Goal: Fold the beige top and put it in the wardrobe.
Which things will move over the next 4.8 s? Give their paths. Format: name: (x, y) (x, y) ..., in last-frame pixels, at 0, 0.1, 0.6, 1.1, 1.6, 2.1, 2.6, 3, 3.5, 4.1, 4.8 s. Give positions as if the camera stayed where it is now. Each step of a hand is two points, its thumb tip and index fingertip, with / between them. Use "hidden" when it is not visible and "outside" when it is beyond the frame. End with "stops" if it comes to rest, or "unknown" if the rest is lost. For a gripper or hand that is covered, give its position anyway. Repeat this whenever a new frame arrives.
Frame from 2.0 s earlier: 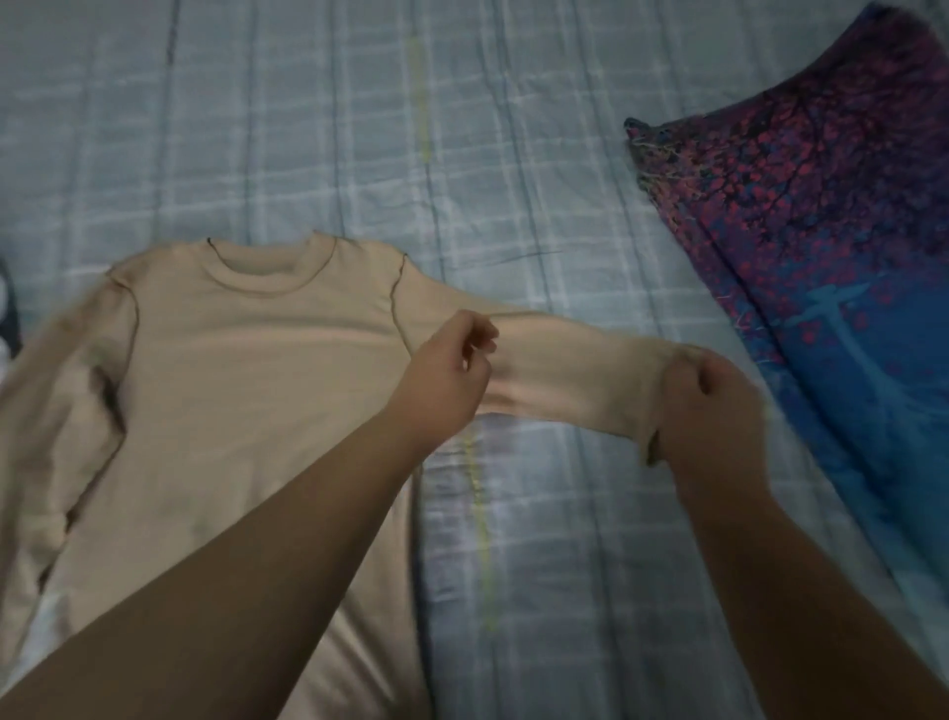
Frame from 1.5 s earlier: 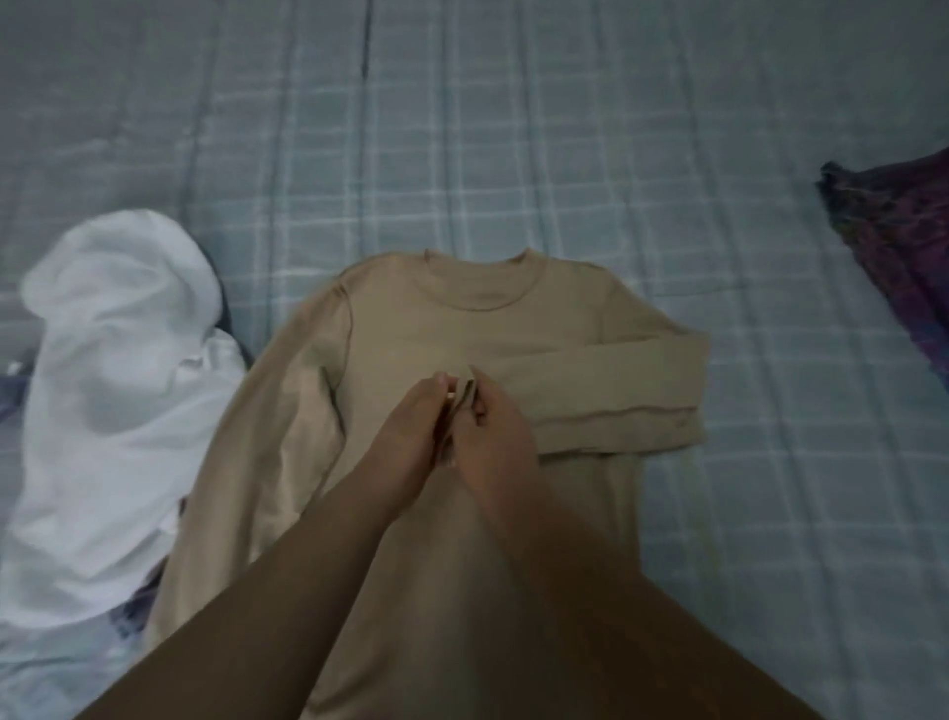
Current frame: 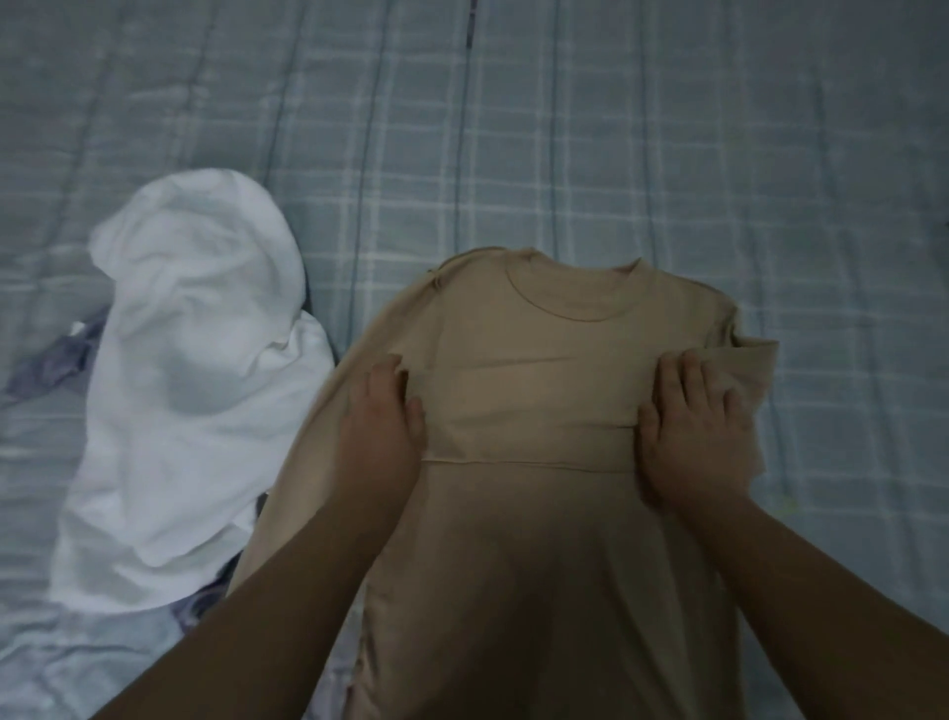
beige long-sleeved top: (549, 497) (541, 501) (462, 534) (428, 617) (283, 692) (327, 613) (398, 572) (560, 524) (598, 534) (566, 517) (557, 492)
left hand: (416, 396)/(396, 360) (373, 407)/(361, 378) (215, 594)/(188, 554) outside (28, 701)/outside (198, 680)/(161, 703) (312, 515)/(298, 517) (452, 468)/(439, 455) (521, 479)/(515, 450) (457, 363)/(456, 331) (406, 300)/(399, 313)
right hand: (653, 405)/(672, 366) (598, 419)/(608, 370) (271, 566)/(239, 506) outside/(176, 677) outside/(9, 674) (2, 583)/(26, 579) (323, 570)/(349, 486) (689, 519)/(689, 464) (762, 513)/(740, 516) (769, 495)/(753, 489) (739, 431)/(739, 461)

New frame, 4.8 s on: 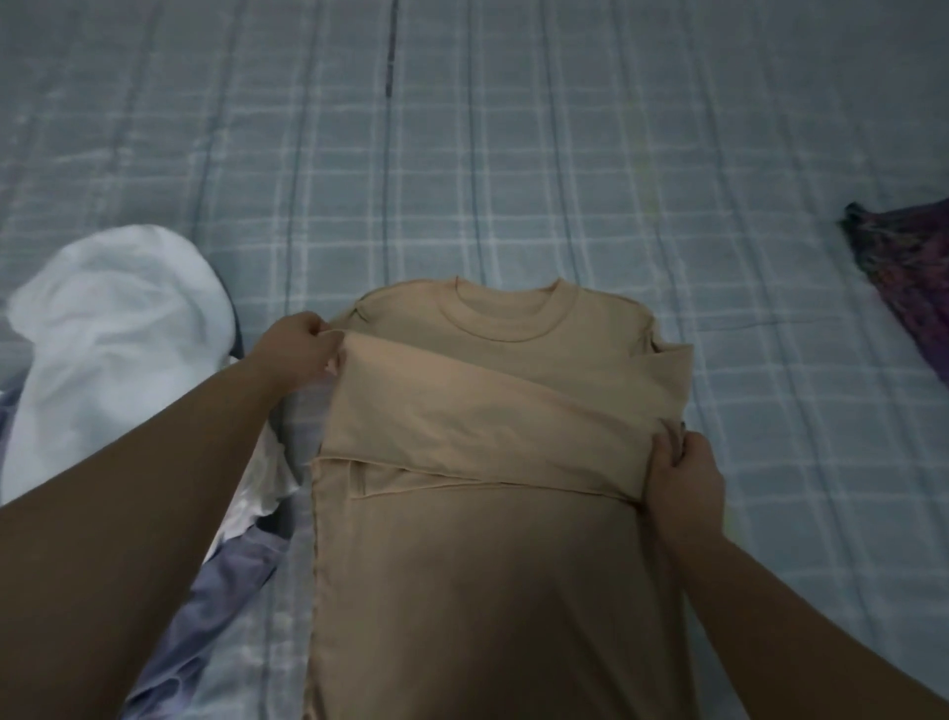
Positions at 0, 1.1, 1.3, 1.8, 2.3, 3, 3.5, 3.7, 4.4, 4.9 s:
beige long-sleeved top: (497, 512) (502, 519) (499, 540) (508, 571) outside (528, 671) (510, 512) (503, 507) (519, 501) (518, 506)
left hand: (334, 337)/(328, 351) (386, 445)/(379, 400) (380, 531)/(373, 477) outside outside (123, 679)/(173, 672) (321, 401)/(328, 404) (343, 416)/(330, 382) (403, 440)/(390, 400) (453, 573)/(439, 518)
right hand: (663, 432)/(668, 461) (599, 457)/(621, 419) (603, 551)/(612, 498) outside outside (920, 611)/(886, 590) (699, 382)/(675, 382) (666, 395)/(669, 371) (634, 431)/(642, 391) (652, 560)/(657, 504)

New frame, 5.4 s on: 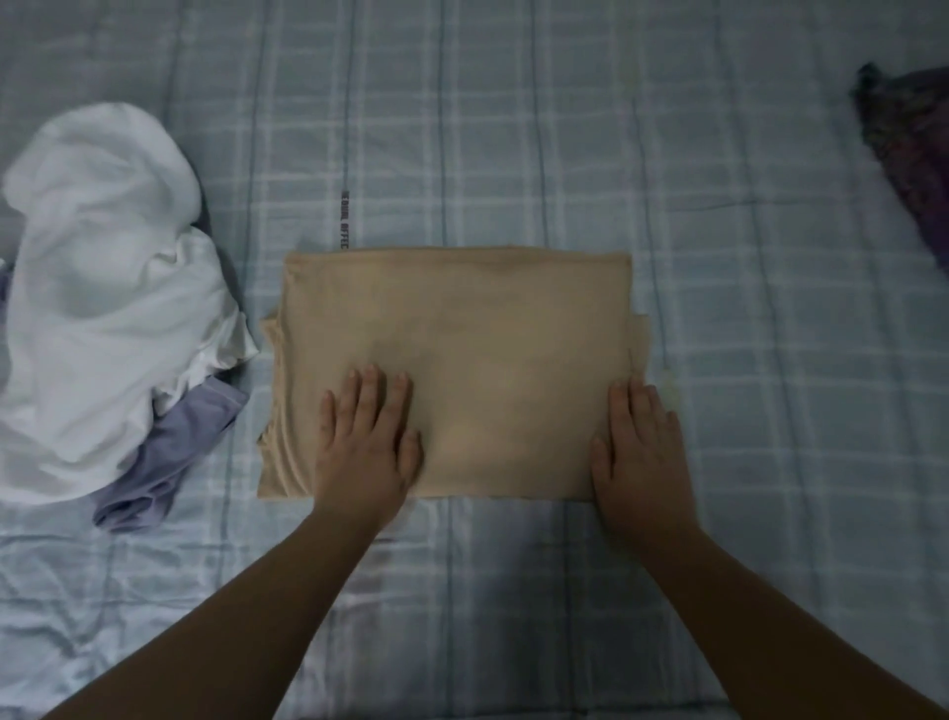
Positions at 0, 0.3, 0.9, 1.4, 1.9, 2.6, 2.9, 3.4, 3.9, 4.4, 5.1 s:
beige long-sleeved top: (455, 374) (457, 378) (483, 351) (454, 375) (341, 368) (338, 365) (362, 368) (362, 369) (370, 375) (370, 372) (321, 433)
left hand: (409, 429)/(398, 381) (512, 436)/(515, 384) (610, 369)/(661, 347) (554, 316)/(566, 314) (269, 321)/(296, 311) (301, 361)/(315, 313) (328, 376)/(326, 332) (319, 384)/(321, 340) (335, 307)/(337, 268) (326, 299)/(302, 254) (241, 457)/(270, 412)
right hand: (604, 440)/(622, 390) (617, 471)/(643, 413) (621, 441)/(640, 436) (568, 444)/(591, 419) (241, 449)/(252, 400) (370, 376)/(378, 332) (388, 377)/(408, 331) (400, 393)/(411, 345) (406, 312)/(412, 269) (418, 292)/(442, 269) (363, 490)/(373, 439)

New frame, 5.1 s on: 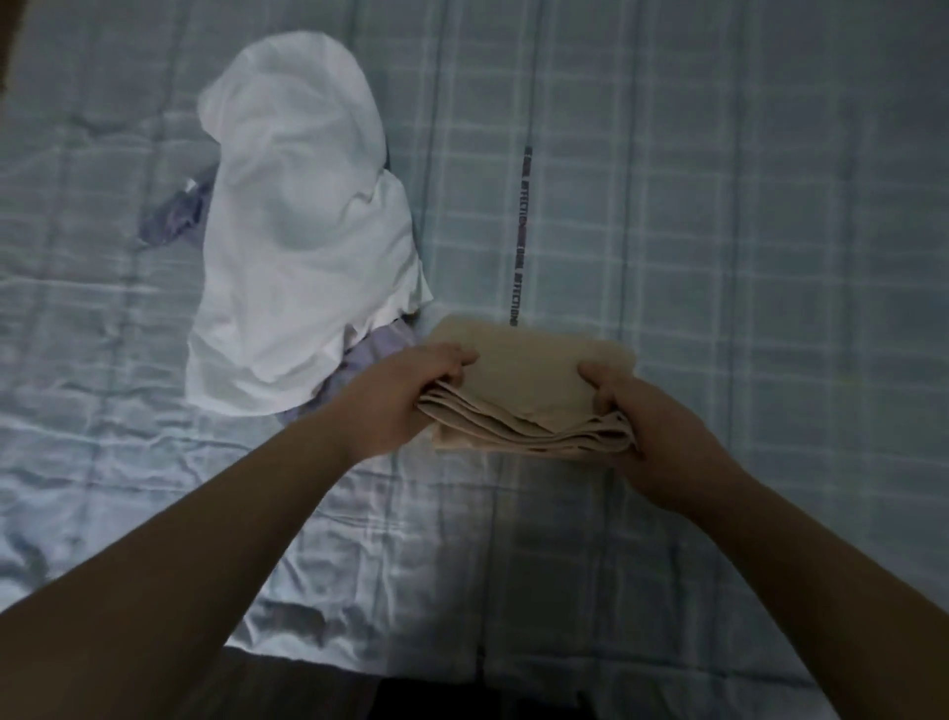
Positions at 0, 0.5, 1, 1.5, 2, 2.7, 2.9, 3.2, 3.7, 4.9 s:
beige long-sleeved top: (531, 386) (531, 394) (540, 393) (528, 389) (437, 424) hidden hidden hidden hidden hidden
left hand: (444, 398)/(472, 359) (451, 408)/(472, 387) (515, 390)/(513, 340) (470, 390)/(468, 384) (324, 429)/(298, 353) unknown
right hand: (584, 445)/(586, 399) (625, 408)/(597, 388) (577, 393)/(584, 342) (595, 387)/(596, 396) (614, 356)/(607, 301) unknown

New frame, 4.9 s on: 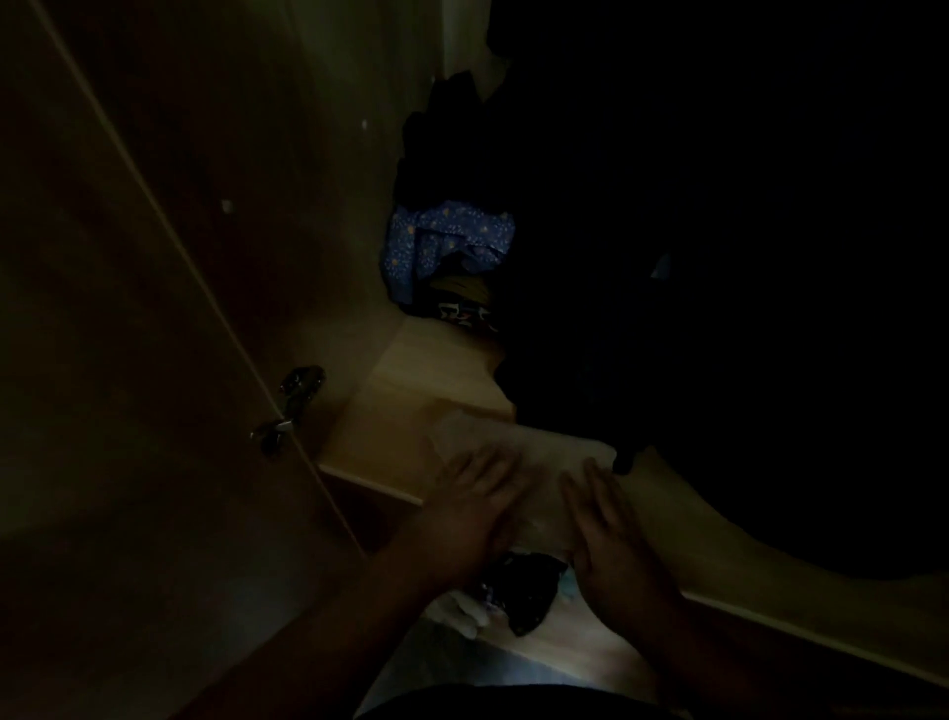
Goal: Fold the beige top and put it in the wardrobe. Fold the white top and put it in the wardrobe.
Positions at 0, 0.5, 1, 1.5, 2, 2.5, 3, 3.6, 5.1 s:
beige long-sleeved top: (526, 475) (421, 429) (408, 437) (389, 520) hidden hidden hidden hidden hidden
left hand: (513, 522)/(532, 475) (425, 462)/(433, 431) (413, 459)/(428, 422) (489, 695)/(514, 605) unknown
right hand: (572, 525)/(567, 477) (437, 483)/(458, 414) (455, 496)/(461, 430) outside unknown

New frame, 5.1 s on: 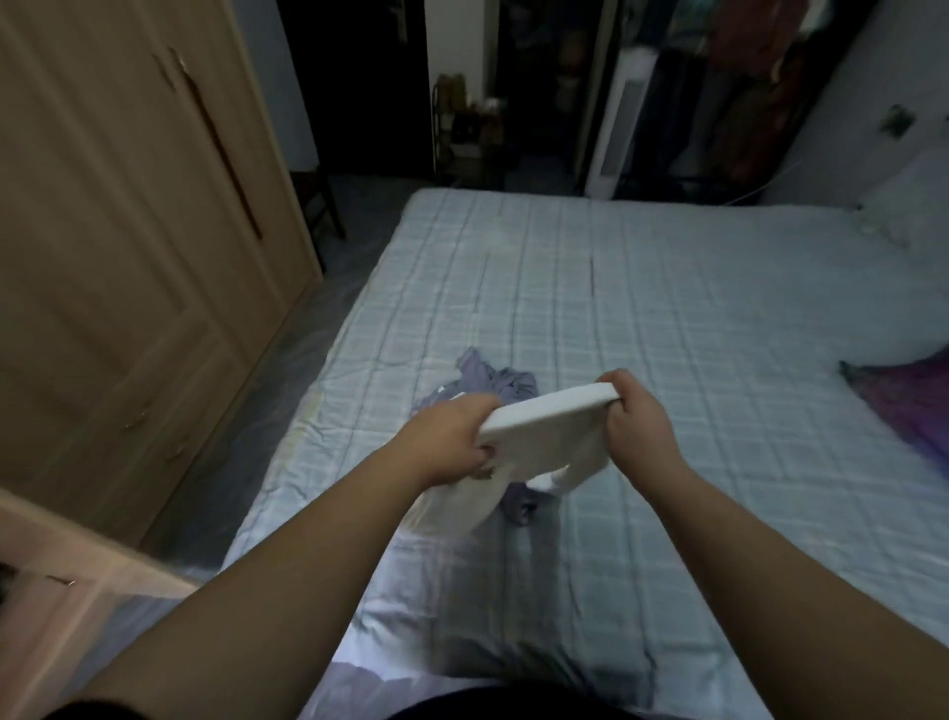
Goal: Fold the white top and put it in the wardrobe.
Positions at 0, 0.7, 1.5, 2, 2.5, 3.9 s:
white top with emblem: (526, 445) (682, 440) (723, 426) (730, 431) (712, 409) (761, 456)
left hand: (493, 455)/(499, 423) (720, 329)/(727, 335) (750, 350)/(746, 339) (668, 362)/(686, 365) (744, 287)/(777, 279) (809, 387)/(793, 371)
right hand: (617, 409)/(592, 394) (796, 410)/(782, 408) (805, 300)/(795, 311) (835, 286)/(811, 300) (780, 306)/(771, 306) (813, 361)/(820, 368)

